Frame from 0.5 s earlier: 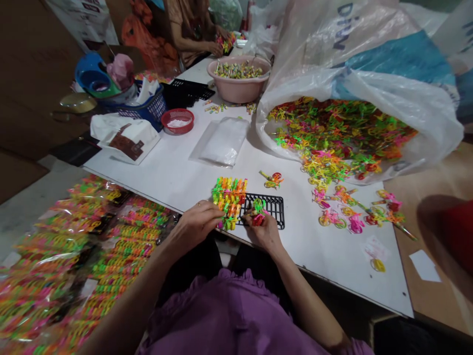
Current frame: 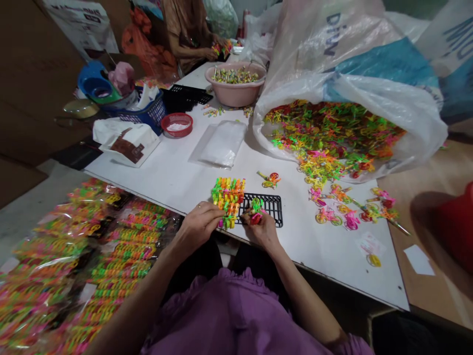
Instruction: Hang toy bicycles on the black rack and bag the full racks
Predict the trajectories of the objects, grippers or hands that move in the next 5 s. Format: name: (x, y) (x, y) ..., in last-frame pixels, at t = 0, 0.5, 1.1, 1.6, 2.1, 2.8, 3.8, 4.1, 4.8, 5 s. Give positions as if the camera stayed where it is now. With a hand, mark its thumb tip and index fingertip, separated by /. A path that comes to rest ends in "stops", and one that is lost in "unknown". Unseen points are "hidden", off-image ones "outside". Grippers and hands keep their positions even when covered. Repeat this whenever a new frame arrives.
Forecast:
green toy bicycle with red wheels: (256, 211) (259, 210) (264, 210) (249, 212) (245, 216) (240, 208) hidden hidden hidden hidden
orange toy bicycle with red and yellow wheels: (271, 180) (271, 180) (271, 180) (271, 180) (271, 180) hidden (266, 170) (274, 174) (250, 193) (258, 187)
left hand: (221, 217)/(228, 215) (224, 219)/(228, 216) (220, 219)/(220, 211) (242, 221)/(246, 214) (243, 223)/(246, 215) (238, 221)/(244, 219) (260, 173)/(255, 159) (282, 178)/(274, 182) (246, 194)/(251, 193) (254, 193)/(253, 181)

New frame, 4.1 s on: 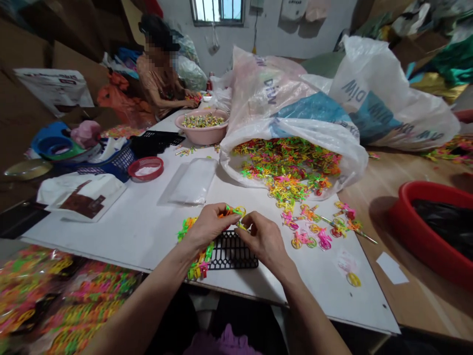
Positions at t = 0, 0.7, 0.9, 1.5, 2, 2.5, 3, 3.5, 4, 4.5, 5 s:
black plastic rack: (220, 249) (219, 251) (218, 250) (218, 251) (218, 251) (221, 251) (222, 249) (226, 249) (223, 246) (220, 238) (215, 240)
orange toy bicycle with red and yellow wheels: (235, 213) (222, 232) (228, 225) (228, 224) (227, 231) (224, 231) (220, 223) (222, 223) (219, 221) (215, 215) (209, 219)
yellow toy bicycle: hidden hidden hidden hidden hidden hidden hidden hidden (259, 215) (260, 212) (259, 229)
orange toy bicycle with yellow-green wheels: hidden hidden hidden hidden hidden hidden hidden (257, 194) (248, 206) stops
left hand: (243, 216)/(239, 219) (215, 236)/(221, 234) (220, 235)/(219, 222) (230, 231)/(225, 220) (204, 228)/(202, 214) (215, 234)/(222, 229) (217, 237)/(222, 234) (214, 239)/(222, 233) (216, 236)/(220, 231) (211, 226)/(213, 220) (198, 249)/(203, 243)
right hand: (238, 230)/(242, 229) (218, 239)/(217, 237) (225, 238)/(225, 237) (231, 244)/(234, 244) (228, 243)/(229, 241) (224, 240)/(219, 235) (222, 238)/(220, 235) (261, 204)/(258, 203) (265, 219)/(269, 219) (265, 216)/(265, 214) (248, 244)/(247, 237)

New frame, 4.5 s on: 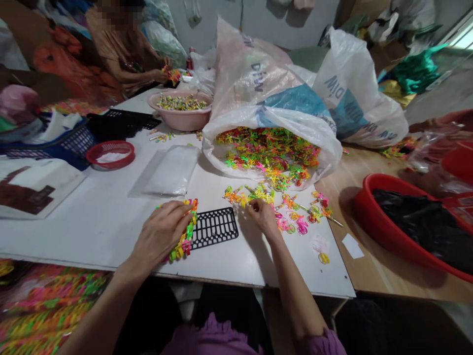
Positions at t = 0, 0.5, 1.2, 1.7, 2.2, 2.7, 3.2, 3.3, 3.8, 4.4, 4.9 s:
yellow toy bicycle: (243, 201) (242, 218) (196, 237) (194, 232) (195, 233) hidden hidden hidden hidden hidden hidden
orange toy bicycle with yellow-green wheels: (231, 194) (231, 194) (231, 194) (231, 194) (221, 201) (213, 214) (217, 217) (212, 212) (201, 213) (202, 211) (199, 209)
lime green toy bicycle: hidden (256, 194) (256, 194) (256, 194) (256, 194) (256, 194) (256, 194) (256, 194) (256, 194) (243, 200) (228, 206)
left hand: (191, 217)/(193, 211) (177, 242)/(183, 235) (195, 250)/(200, 241) (193, 256)/(201, 249) (191, 253)/(199, 244) (227, 216)/(219, 220) (196, 221)/(200, 218) (198, 221)/(203, 220) (205, 221)/(205, 222) (205, 220)/(203, 220) (196, 211)/(195, 205)
right hand: (248, 205)/(248, 203) (231, 233)/(230, 227) (199, 248)/(194, 246) (225, 214)/(219, 211) (226, 207)/(226, 205) (218, 233)/(221, 229) (206, 221)/(207, 221) (205, 220)/(204, 219) (206, 226)/(203, 224) (245, 210)/(241, 209) (226, 219)/(230, 217)

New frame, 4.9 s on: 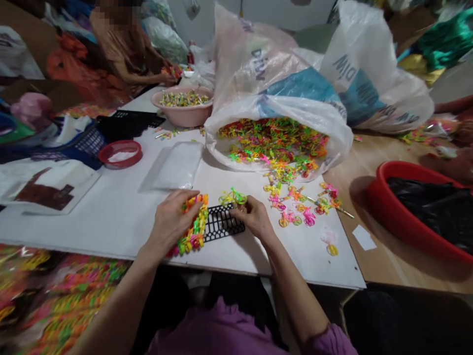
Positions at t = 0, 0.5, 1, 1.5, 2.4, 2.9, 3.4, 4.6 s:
lime green toy bicycle: (233, 198) (218, 229) (210, 227) (210, 226) hidden hidden hidden hidden
yellow toy bicycle: hidden hidden hidden (269, 177) (249, 191) (232, 198) (223, 211) (217, 206)
left hand: (201, 203)/(201, 197) (207, 243)/(213, 235) (206, 247)/(215, 239) (205, 233)/(211, 224) (218, 207)/(216, 199) (229, 209)/(217, 213) (207, 214)/(215, 212) (217, 214)/(219, 215)
right hand: (231, 211)/(235, 209) (213, 237)/(210, 235) (213, 244)/(210, 244) (268, 180)/(269, 181) (250, 200)/(249, 198) (233, 212)/(233, 210) (220, 216)/(219, 215) (263, 197)/(262, 196)

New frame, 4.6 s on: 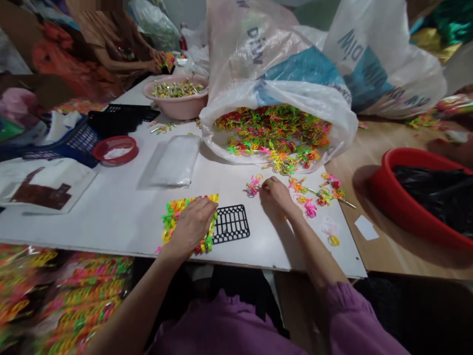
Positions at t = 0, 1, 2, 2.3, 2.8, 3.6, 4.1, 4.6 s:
pink toy bicycle with red wheels: (254, 185) (217, 229) (222, 228) (220, 234) (221, 232) (209, 227) stops
small wrapped candy stick: hidden hidden hidden hidden hidden hidden (268, 182) (216, 198)
left hand: (215, 209)/(218, 209) (218, 246)/(224, 241) (221, 212)/(222, 212) (222, 213)/(222, 212) (222, 216)/(220, 214) (174, 197)/(178, 192) (205, 204)/(208, 203) (209, 205)/(212, 203)
right hand: (263, 189)/(261, 188) (219, 241)/(215, 241) (218, 215)/(218, 213) (245, 210)/(241, 204) (272, 206)/(269, 204) (295, 183)/(297, 182) (264, 189)/(260, 184) (211, 209)/(213, 196)

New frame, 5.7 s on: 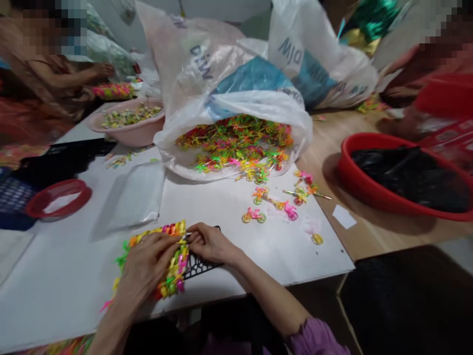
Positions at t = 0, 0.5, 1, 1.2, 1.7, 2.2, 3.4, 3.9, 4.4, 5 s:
black plastic rack: (178, 258) (172, 263) (167, 264) (168, 265) (171, 264) (171, 263) (175, 260) (163, 262) (151, 270) (152, 262)
small wrapped candy stick: (186, 236) (176, 237) (170, 242) (175, 242) hidden hidden hidden hidden hidden hidden
orange and pink toy bicycle: (261, 195) (261, 195) (261, 195) (261, 195) (258, 193) (210, 226) (183, 228) (168, 229) (158, 234) (158, 231)
yellow toy bicycle: hidden hidden hidden hidden hidden hidden (244, 165) (223, 207) (201, 245) (183, 253)
left hand: (183, 242)/(185, 237) (163, 247)/(168, 236) (168, 243)/(176, 239) (169, 246)/(174, 239) (181, 240)/(186, 239) (180, 240)/(183, 239) (182, 250)/(191, 243) (175, 240)/(179, 238) (162, 240)/(166, 232) (171, 271)/(177, 258)
right hand: (197, 242)/(191, 230) (183, 241)/(183, 234) (175, 243)/(177, 244) (190, 235)/(189, 231) (264, 194)/(267, 194) (197, 241)/(199, 244) (235, 183)/(232, 182) (231, 210)/(231, 210) (193, 253)/(193, 251) (188, 262)/(184, 262)

